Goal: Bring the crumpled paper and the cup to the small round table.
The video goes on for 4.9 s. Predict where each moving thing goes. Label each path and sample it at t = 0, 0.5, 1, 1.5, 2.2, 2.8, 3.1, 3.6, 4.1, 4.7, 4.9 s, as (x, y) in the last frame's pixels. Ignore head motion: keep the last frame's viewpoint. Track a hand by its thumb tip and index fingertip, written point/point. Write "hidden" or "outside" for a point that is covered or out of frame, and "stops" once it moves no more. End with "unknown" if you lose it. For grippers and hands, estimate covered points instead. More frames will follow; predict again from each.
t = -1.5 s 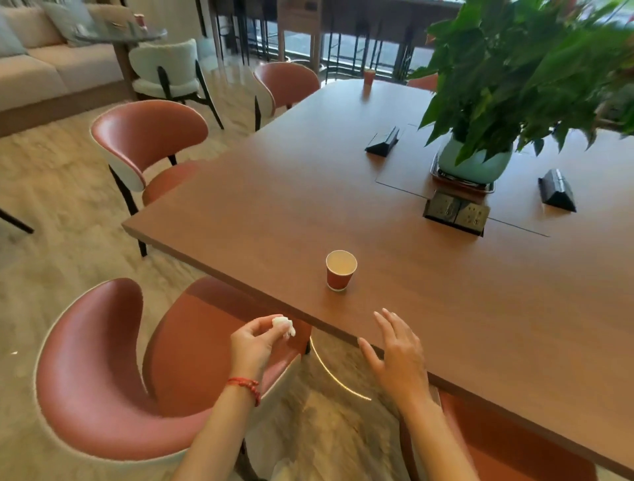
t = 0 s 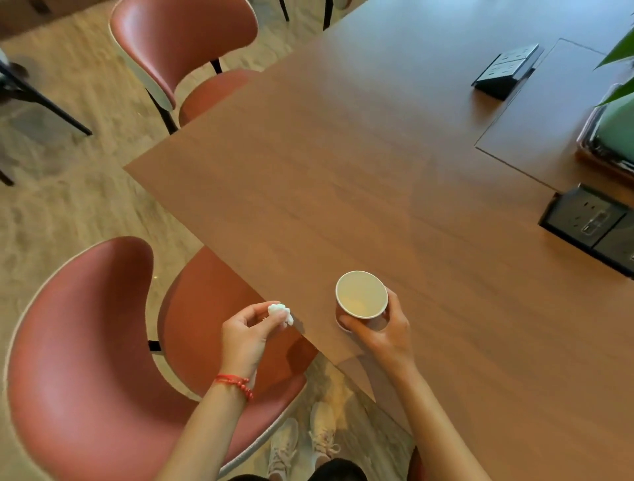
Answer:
crumpled white paper: (281, 313) (173, 359) outside outside outside outside outside outside outside outside outside
red paper cup: (360, 300) (246, 325) outside outside outside outside outside outside outside outside outside
left hand: (287, 313)/(282, 305) (180, 354)/(176, 350) outside outside outside outside outside outside outside outside outside
right hand: (342, 319)/(366, 286) (236, 355)/(250, 307) outside outside outside outside outside outside outside outside outside

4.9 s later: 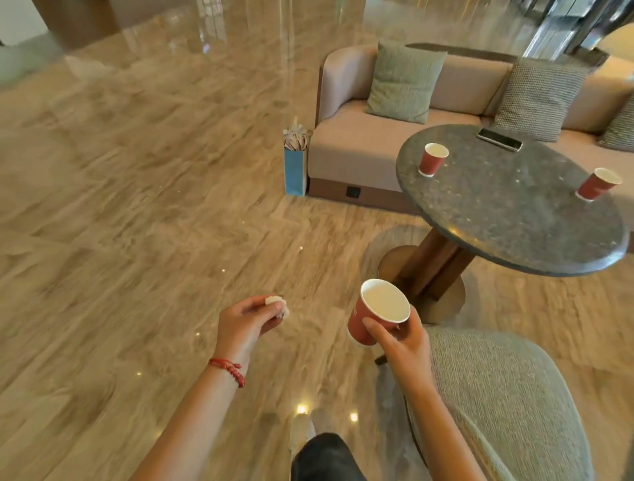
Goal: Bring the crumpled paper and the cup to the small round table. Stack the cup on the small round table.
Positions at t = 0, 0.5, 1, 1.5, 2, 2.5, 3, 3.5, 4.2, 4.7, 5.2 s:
crumpled white paper: (277, 304) (283, 180) (320, 132) (394, 119) (417, 115) (423, 123) (419, 130) (427, 135) (428, 192) (372, 276) (383, 459)
red paper cup: (378, 310) (349, 188) (367, 139) (437, 136) (457, 118) (447, 141) (439, 153) (445, 153) (412, 216) (302, 302) (260, 465)
red paper cup: (433, 160) (433, 160) (433, 160) (433, 160) (433, 160) (433, 160) (431, 162) (436, 162) (401, 223) (301, 301) (267, 445)
left hand: (281, 304)/(280, 300) (285, 180)/(285, 177) (322, 132)/(323, 129) (397, 119)/(398, 118) (420, 115)/(422, 113) (425, 124)/(427, 121) (421, 131)/(424, 128) (429, 137)/(432, 135) (428, 193)/(434, 195) (371, 279)/(375, 281) (383, 463)/(384, 469)
right hand: (364, 324)/(383, 298) (337, 193)/(355, 180) (354, 141)/(377, 137) (422, 140)/(446, 131) (443, 116)/(465, 120) (432, 140)/(458, 141) (421, 153)/(449, 151) (429, 151)/(454, 153) (402, 205)/(416, 218) (315, 285)/(305, 304) (290, 428)/(257, 476)

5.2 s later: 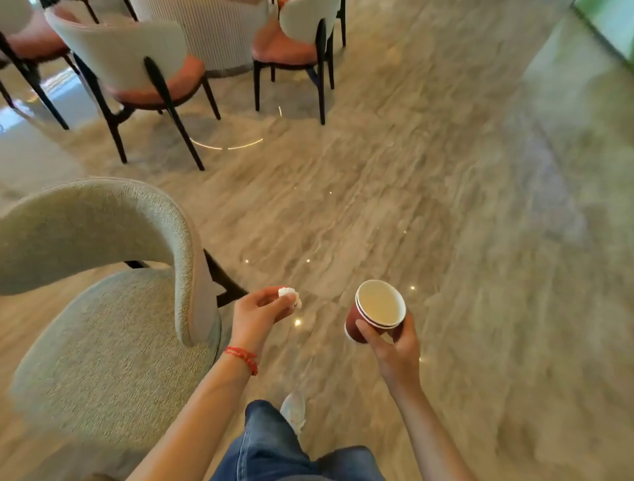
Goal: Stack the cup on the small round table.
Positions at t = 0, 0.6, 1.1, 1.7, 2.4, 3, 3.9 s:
crumpled white paper: (290, 297) (316, 165) (274, 104) (169, 72) (96, 41) outside outside
red paper cup: (378, 307) (383, 155) (323, 86) (207, 52) (120, 17) outside outside
red paper cup: (371, 322) (378, 166) (323, 94) (210, 58) (126, 21) (7, 2) outside
left hand: (292, 293)/(291, 292) (318, 163)/(316, 162) (277, 101)/(274, 102) (171, 71)/(168, 68) (97, 39)/(93, 39) outside outside
right hand: (357, 325)/(380, 303) (369, 165)/(384, 155) (315, 102)/(324, 84) (207, 67)/(206, 48) (123, 29)/(117, 14) (5, 10)/outside outside

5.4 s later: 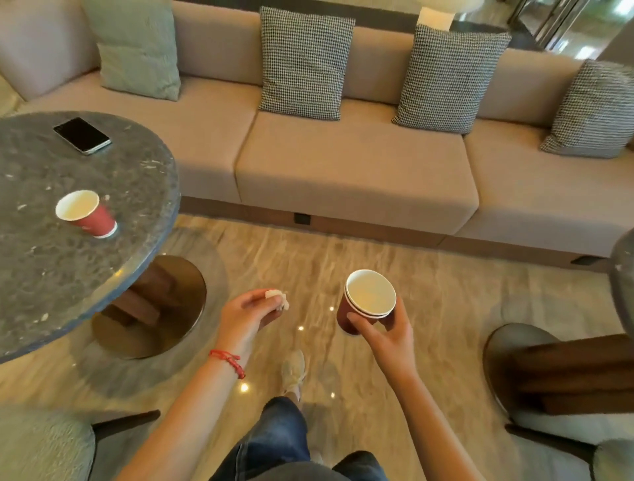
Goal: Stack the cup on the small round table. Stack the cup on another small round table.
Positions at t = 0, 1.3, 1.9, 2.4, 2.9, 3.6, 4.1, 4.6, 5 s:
crumpled white paper: (277, 299) (120, 227) (36, 240) (39, 249) (19, 263) (47, 328) (207, 392) outside outside
red paper cup: (369, 297) (157, 160) (43, 165) (63, 195) (53, 203) outside (108, 374) outside outside
red paper cup: (362, 312) (166, 170) (55, 174) (71, 199) (62, 208) (15, 261) (126, 352) outside outside
red paper cup: (87, 213) (87, 213) (87, 213) (87, 213) (80, 220) (40, 269) (144, 351) outside outside
left hand: (279, 299)/(279, 293) (122, 227)/(112, 222) (39, 241)/(28, 236) (40, 248)/(30, 246) (22, 260)/(9, 259) (46, 328)/(35, 334) (203, 393)/(202, 401) outside outside
right hand: (346, 318)/(371, 290) (164, 184)/(151, 153) (53, 189)/(39, 156) (74, 216)/(54, 187) (65, 226)/(45, 196) (44, 271)/outside (149, 336)/(100, 391) outside outside

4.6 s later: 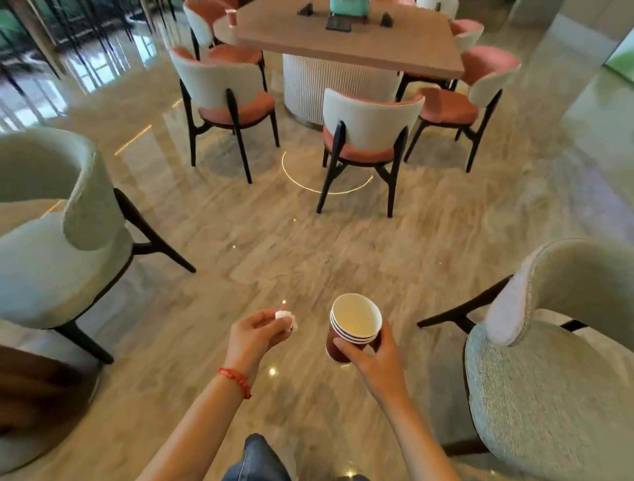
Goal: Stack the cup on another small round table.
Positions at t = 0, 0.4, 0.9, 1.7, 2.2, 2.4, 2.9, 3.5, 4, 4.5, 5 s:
crumpled white paper: (286, 319) (267, 250) (270, 142) (194, 78) (132, 61) (112, 56) (43, 49) outside outside outside outside
red paper cup: (355, 319) (323, 238) (312, 129) (227, 64) (155, 46) (132, 40) (70, 33) outside outside outside outside
red paper cup: (350, 336) (320, 250) (312, 138) (228, 70) (159, 51) (138, 45) (75, 38) outside outside outside outside
red paper cup: (345, 346) (316, 257) (310, 142) (227, 74) (161, 54) (140, 48) (77, 41) (2, 35) outside outside outside
left hand: (288, 319)/(287, 315) (270, 248)/(270, 246) (272, 140)/(271, 138) (196, 75)/(194, 77) (132, 58)/(129, 59) (112, 52)/(110, 55) (44, 47)/(41, 48) outside outside outside outside
right hand: (334, 343)/(357, 318) (305, 253)/(325, 237) (303, 139)/(313, 129) (221, 77)/(227, 62) (158, 59)/(154, 44) (137, 52)/(131, 37) (74, 45)/(68, 32) outside outside outside outside

